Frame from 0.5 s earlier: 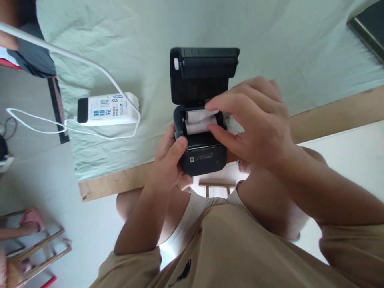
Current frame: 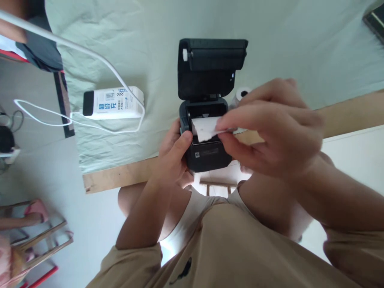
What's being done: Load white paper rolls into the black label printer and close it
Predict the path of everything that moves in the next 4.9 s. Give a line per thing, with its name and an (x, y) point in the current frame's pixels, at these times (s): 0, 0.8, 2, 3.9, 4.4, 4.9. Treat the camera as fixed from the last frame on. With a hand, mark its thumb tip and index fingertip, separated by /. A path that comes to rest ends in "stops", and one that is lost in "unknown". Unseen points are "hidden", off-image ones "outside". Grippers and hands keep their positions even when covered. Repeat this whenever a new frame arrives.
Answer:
white paper roll with wide black core: (205, 129) hidden (202, 129) (285, 67) stops
white paper roll with narrow core: (241, 96) (241, 96) (241, 96) (241, 96) (240, 102) (268, 90)
left hand: (191, 123)/(196, 124) (210, 143)/(190, 117) (168, 110)/(190, 117) (166, 114)/(190, 126) (166, 114)/(187, 123) (192, 127)/(195, 118)
right hand: (220, 122)/(210, 131) (230, 128)/(255, 136) (251, 94)/(281, 110) (272, 84)/(279, 48) (235, 116)/(224, 92) (243, 112)/(262, 86)

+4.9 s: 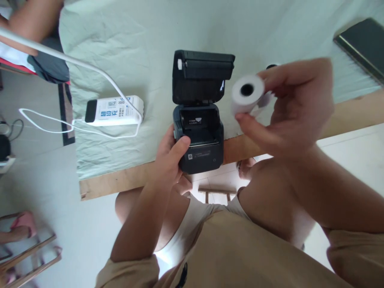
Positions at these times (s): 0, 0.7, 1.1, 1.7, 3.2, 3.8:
black label printer: (199, 132) (196, 130) (198, 132) (198, 138) (201, 132) (206, 134)
white paper roll with narrow core: (247, 94) (197, 132) (201, 136) hidden (202, 133) (207, 134)
left hand: (187, 131)/(191, 123) (196, 137)/(188, 122) (204, 151)/(185, 122) (192, 135)/(189, 122) (178, 120)/(189, 127) (183, 118)/(194, 131)
right hand: (234, 117)/(248, 93) (205, 151)/(208, 147) (247, 106)/(243, 64) (204, 136)/(199, 103) (229, 106)/(226, 111) (213, 133)/(206, 125)

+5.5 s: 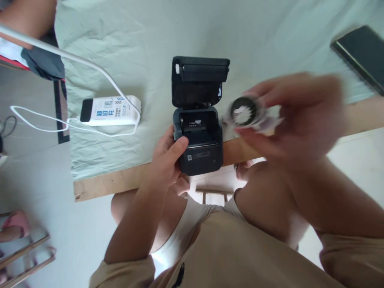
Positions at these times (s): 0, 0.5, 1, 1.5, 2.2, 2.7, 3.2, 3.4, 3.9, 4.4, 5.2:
black label printer: (199, 134) (197, 134) (198, 136) (195, 140) (193, 140) (194, 133) (199, 138) (194, 135) stops
white paper roll with wide black core: (246, 113) (197, 134) (199, 139) hidden hidden (197, 134) (197, 140) (228, 134) (281, 83) (281, 79) (271, 82)
left hand: (189, 132)/(191, 129) (183, 131)/(189, 124) (203, 149)/(185, 117) (191, 139)/(189, 124) (162, 121)/(179, 131) (168, 120)/(185, 129) (168, 119)/(189, 131) (165, 119)/(185, 128) (162, 121)/(178, 128) (162, 122)/(182, 127) (165, 119)/(181, 128)
right hand: (228, 130)/(233, 118) (206, 135)/(206, 143) (230, 120)/(230, 80) (203, 139)/(235, 149) (207, 151)/(232, 140) (226, 119)/(242, 123) (206, 136)/(194, 127) (233, 133)/(223, 105) (280, 88)/(271, 76) (255, 90)/(267, 76) (231, 120)/(222, 101)

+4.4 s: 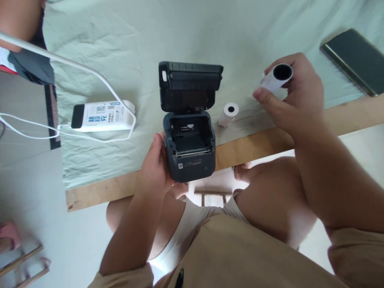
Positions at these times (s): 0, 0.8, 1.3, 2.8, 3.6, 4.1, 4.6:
white paper roll with wide black core: (275, 81) (265, 85) stops
white paper roll with narrow core: (229, 114) (229, 112) hidden hidden hidden hidden (193, 136)
left hand: (156, 127)/(177, 131) (160, 124)/(175, 132) (175, 136)/(182, 132) (195, 155)/(175, 125) (165, 131)/(175, 124) (167, 124)/(179, 131) (160, 125)/(178, 123)
right hand: (249, 92)/(261, 78) (226, 122)/(217, 104) unknown

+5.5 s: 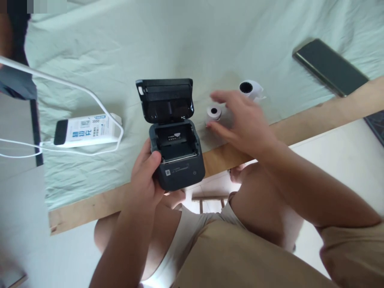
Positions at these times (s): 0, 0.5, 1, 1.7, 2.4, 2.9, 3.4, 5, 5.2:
white paper roll with wide black core: (247, 90) (244, 98) (182, 144) (181, 152) (178, 151) (178, 155) hidden (179, 156) (178, 152)
left hand: (160, 147)/(168, 136) (160, 145)/(170, 136) (160, 146)/(168, 134) (184, 165)/(160, 130) (182, 166)/(160, 129) (182, 164)/(159, 129) (182, 166)/(161, 132) (157, 142)/(169, 143) (156, 140)/(169, 142)
right hand: (213, 122)/(210, 102) (234, 107)/(234, 85) (197, 140)/(187, 143) (203, 141)/(198, 128) (193, 146)/(183, 148) (203, 158)/(192, 161) (200, 146)/(224, 160) (202, 140)/(226, 139) (194, 136)/(198, 138)

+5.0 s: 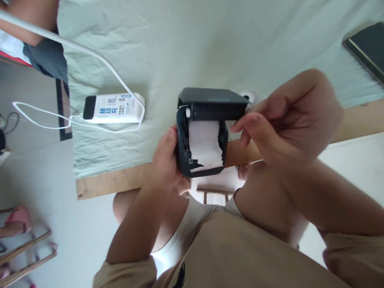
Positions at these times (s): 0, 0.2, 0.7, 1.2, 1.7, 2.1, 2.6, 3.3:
white paper roll with wide black core: (204, 138) (204, 134) (206, 136) (336, 54) (286, 77) (296, 74) stops
white paper roll with narrow core: (247, 98) (247, 98) (247, 98) (247, 98) (247, 98) (246, 100) (253, 106) (204, 129)
left hand: (183, 122)/(191, 126) (183, 120)/(191, 125) (182, 122)/(198, 130) (181, 119)/(196, 127) (174, 120)/(193, 128) (174, 120)/(192, 127) (193, 131)/(197, 127) (197, 133)/(196, 127)
right hand: (235, 122)/(260, 124) (225, 117)/(231, 119) (215, 133)/(213, 131) (294, 69)/(309, 53) (271, 88)/(289, 57) (233, 114)/(237, 83) (241, 125)/(246, 110) (214, 130)/(214, 136)

